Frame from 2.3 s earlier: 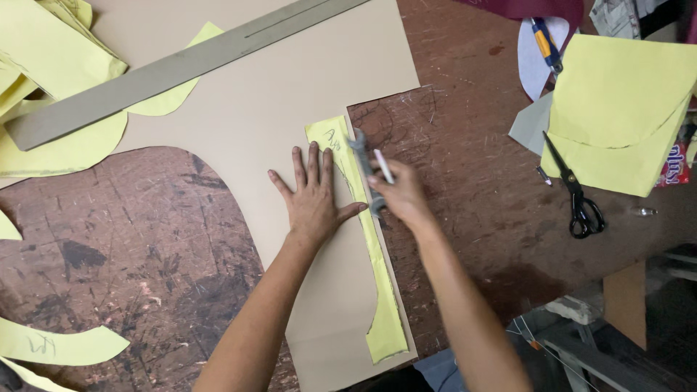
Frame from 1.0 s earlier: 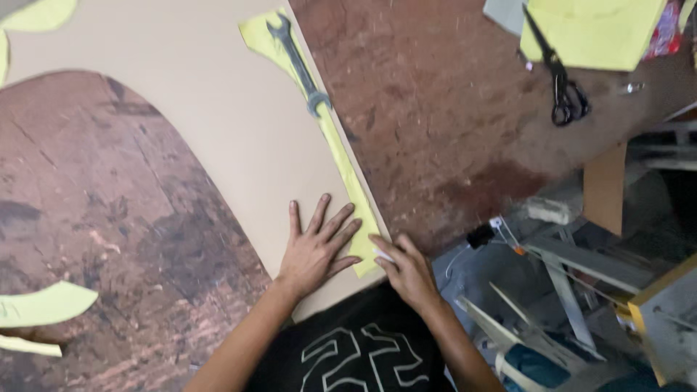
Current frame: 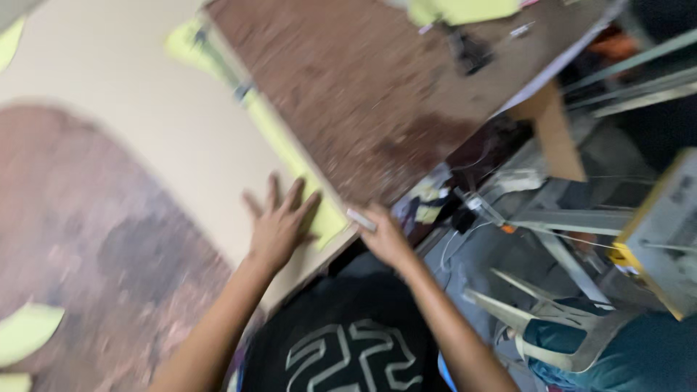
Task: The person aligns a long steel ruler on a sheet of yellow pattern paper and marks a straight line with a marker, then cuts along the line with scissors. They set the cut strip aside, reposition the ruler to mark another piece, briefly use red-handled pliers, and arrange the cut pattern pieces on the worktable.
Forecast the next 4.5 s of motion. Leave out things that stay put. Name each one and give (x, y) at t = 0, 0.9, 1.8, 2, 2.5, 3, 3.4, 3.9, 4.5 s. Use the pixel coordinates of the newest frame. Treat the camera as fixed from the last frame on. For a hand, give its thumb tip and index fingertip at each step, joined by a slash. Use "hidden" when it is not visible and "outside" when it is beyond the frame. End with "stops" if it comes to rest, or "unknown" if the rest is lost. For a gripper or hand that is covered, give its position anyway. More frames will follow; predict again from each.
white marking pen: (362, 220) (405, 105) (410, 87) (394, 99) (420, 127) (423, 72) (480, 43) outside outside
large rectangular yellow paper: (466, 9) (466, 9) (466, 9) (466, 9) (466, 9) (466, 9) (466, 9) outside outside
left hand: (317, 241)/(319, 190) (328, 234)/(316, 214) (331, 232)/(308, 231) (327, 245)/(303, 246) (304, 219)/(289, 205) (360, 183)/(350, 163) (346, 177)/(337, 165) (344, 166)/(337, 155) (338, 165)/(334, 155)
right hand: (354, 226)/(350, 204) (405, 105)/(406, 97) (408, 92)/(405, 82) (396, 101)/(390, 86) (417, 124)/(411, 112) (421, 72)/(416, 60) (472, 43)/(472, 39) outside outside

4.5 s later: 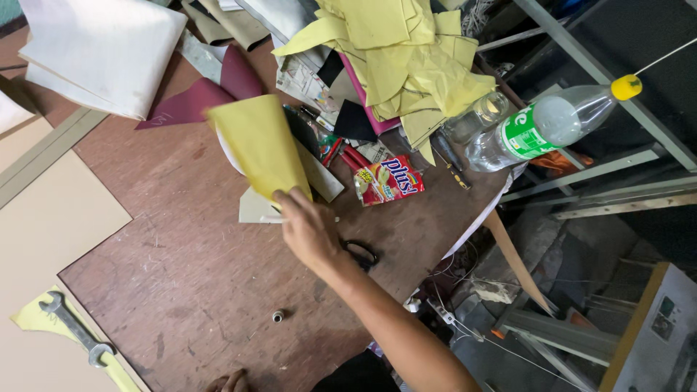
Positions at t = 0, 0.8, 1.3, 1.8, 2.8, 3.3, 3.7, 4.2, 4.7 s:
white marking pen: (274, 219) (355, 83) (358, 148) (347, 151) (304, 176) (301, 160) (350, 135) (374, 132) (378, 162)
large rectangular yellow paper: (261, 147) (297, 50) (253, 62) stops
red snack wrapper: (389, 181) (389, 181) (389, 181) (389, 181) (389, 181) (389, 181) (401, 184) (426, 183) (426, 183)
black textured scrap: hidden (297, 130) (297, 130) (297, 130) (292, 134) (272, 142) (281, 139) stops
left hand: (245, 361)/(239, 353) (246, 378)/(241, 364) (251, 387)/(244, 370) (252, 386)/(244, 367) (250, 383)/(244, 367) (247, 382)/(243, 367) (249, 376)/(242, 366) (250, 383)/(243, 367) (251, 387)/(243, 367)
right hand: (286, 210)/(276, 192) (335, 55)/(341, 62) (349, 160)/(361, 145) (339, 163)/(351, 151) (296, 182)/(303, 173) (292, 164)/(296, 154) (340, 137)/(342, 124) (363, 142)/(371, 115) (367, 167)/(375, 151)

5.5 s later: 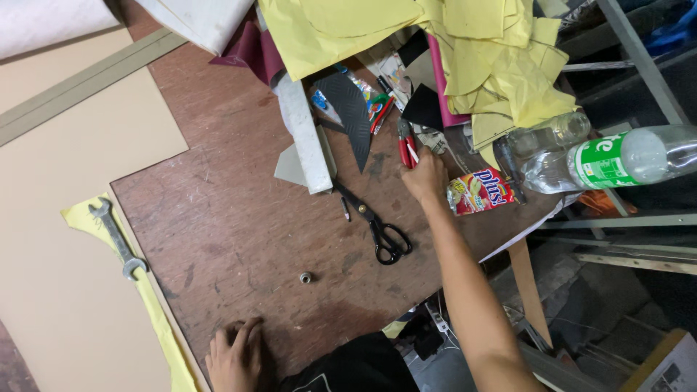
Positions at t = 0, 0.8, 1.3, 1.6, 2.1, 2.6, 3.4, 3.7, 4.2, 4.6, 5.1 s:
white marking pen: (413, 154) (219, 326) (175, 380) (182, 326) (181, 370) (187, 353) (221, 301) (224, 295) (218, 287) outside outside
red-handled cutters: (407, 145) (205, 349) outside (185, 382) (184, 389) outside stops
left hand: (259, 337)/(257, 318) outside outside outside outside outside outside outside outside outside outside
right hand: (399, 165)/(417, 147) (236, 333)/(201, 329) (183, 366)/(162, 385) (190, 334)/(156, 338) (195, 370)/(164, 380) (197, 359)/(161, 355) (213, 304)/(201, 282) (219, 300)/(208, 279) (203, 296)/(201, 274) outside outside

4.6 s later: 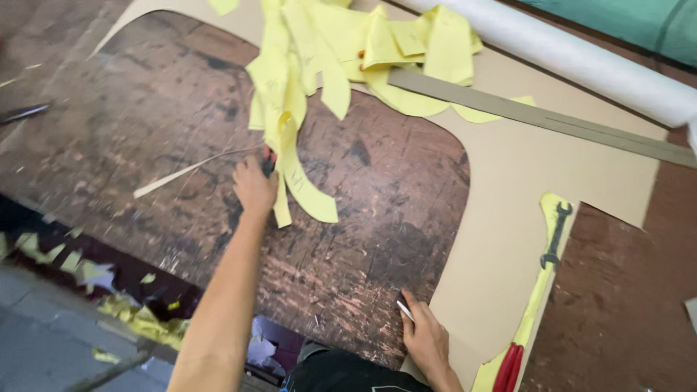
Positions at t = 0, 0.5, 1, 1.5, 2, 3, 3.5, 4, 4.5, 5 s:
white marking pen: (405, 310) (408, 313) (408, 310) (410, 313) (377, 325) (454, 311) (450, 378) (438, 371) (467, 381) (447, 370)
orange-handled pliers: (269, 161) (238, 170) (216, 195) (215, 212) stops
wide curved yellow pattern: (272, 82) (272, 82) (272, 82) (274, 89) (272, 105) (486, 259) (522, 288) (534, 297) (541, 291) (542, 289)
left hand: (277, 175)/(255, 158) (239, 193)/(230, 181) (229, 213)/(216, 186) (277, 158)/(298, 150) (277, 99)/(258, 72) (468, 247)/(477, 204) (510, 235)/(520, 212) (489, 298)/(515, 268) (491, 307)/(507, 271) (491, 298)/(504, 259)
right hand: (405, 314)/(406, 290) (406, 314)/(408, 294) (405, 312)/(409, 291) (407, 314)/(414, 295) (371, 322)/(382, 306) (436, 299)/(433, 290) (438, 364)/(439, 360) (427, 361)/(430, 363) (452, 368)/(482, 365) (429, 363)/(463, 351)

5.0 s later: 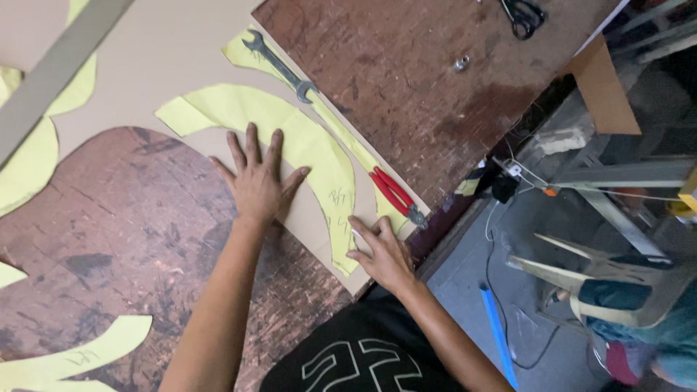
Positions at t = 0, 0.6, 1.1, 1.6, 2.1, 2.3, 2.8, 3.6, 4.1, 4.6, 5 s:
white marking pen: (360, 242) (367, 249) (362, 252) (376, 245) (356, 249) (313, 268) (293, 273) (259, 304) (320, 257) (362, 215) (359, 208)
wide curved yellow pattern: (300, 134) (301, 134) (295, 137) (275, 134) (78, 250) outside outside outside outside hidden hidden
narrow curved yellow pattern: (85, 355) (85, 355) (85, 355) (85, 355) (85, 355) (85, 355) (85, 355) (159, 307) (244, 203) (292, 155) (298, 158)
left hand: (310, 170)/(278, 132) (315, 173)/(282, 136) (315, 180)/(283, 141) (307, 170)/(296, 155) (79, 257)/(67, 269) outside outside (142, 309)/(101, 248) (224, 169)/(203, 132) (217, 98)/(190, 79) (293, 171)/(257, 136)
right hand: (350, 256)/(351, 218) (359, 264)/(359, 229) (354, 266)/(355, 231) (365, 248)/(368, 226) (344, 251)/(341, 233) (306, 273)/(298, 256) (289, 277)/(282, 261) (242, 330)/(236, 291) (292, 277)/(294, 226) (344, 223)/(347, 228) (345, 215)/(348, 218)

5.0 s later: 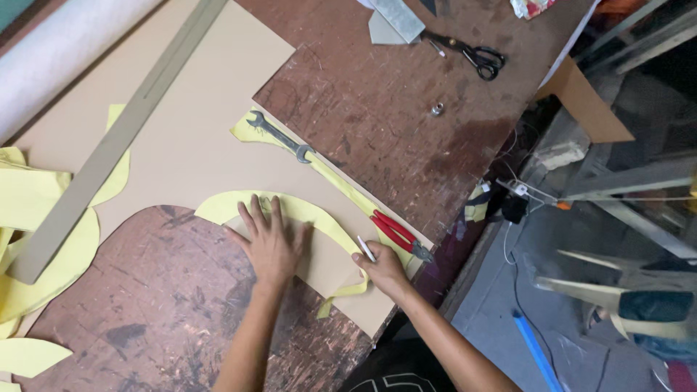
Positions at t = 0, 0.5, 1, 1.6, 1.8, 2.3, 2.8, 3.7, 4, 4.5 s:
white marking pen: (366, 249) (392, 278) (391, 280) (392, 285) (396, 289) (410, 292) (390, 297) (366, 279) stops
narrow curved yellow pattern: (305, 211) (305, 190) (312, 193) (311, 192) (311, 192) (306, 189) (306, 189) (300, 187) stops
left hand: (302, 224)/(267, 198) (309, 200)/(266, 172) (320, 207)/(277, 175) (321, 208)/(277, 176) (316, 205)/(273, 173) (309, 201)/(263, 168) (335, 223)/(295, 187) (299, 192)/(252, 164) (292, 188)/(242, 160) (292, 188)/(242, 160)
right hand: (354, 258)/(357, 261) (377, 285)/(379, 277) (379, 285)/(384, 274) (383, 289)/(390, 288) (385, 291)/(392, 286) (395, 296)/(405, 292) (387, 305)/(385, 278) (365, 288)/(363, 260) stops

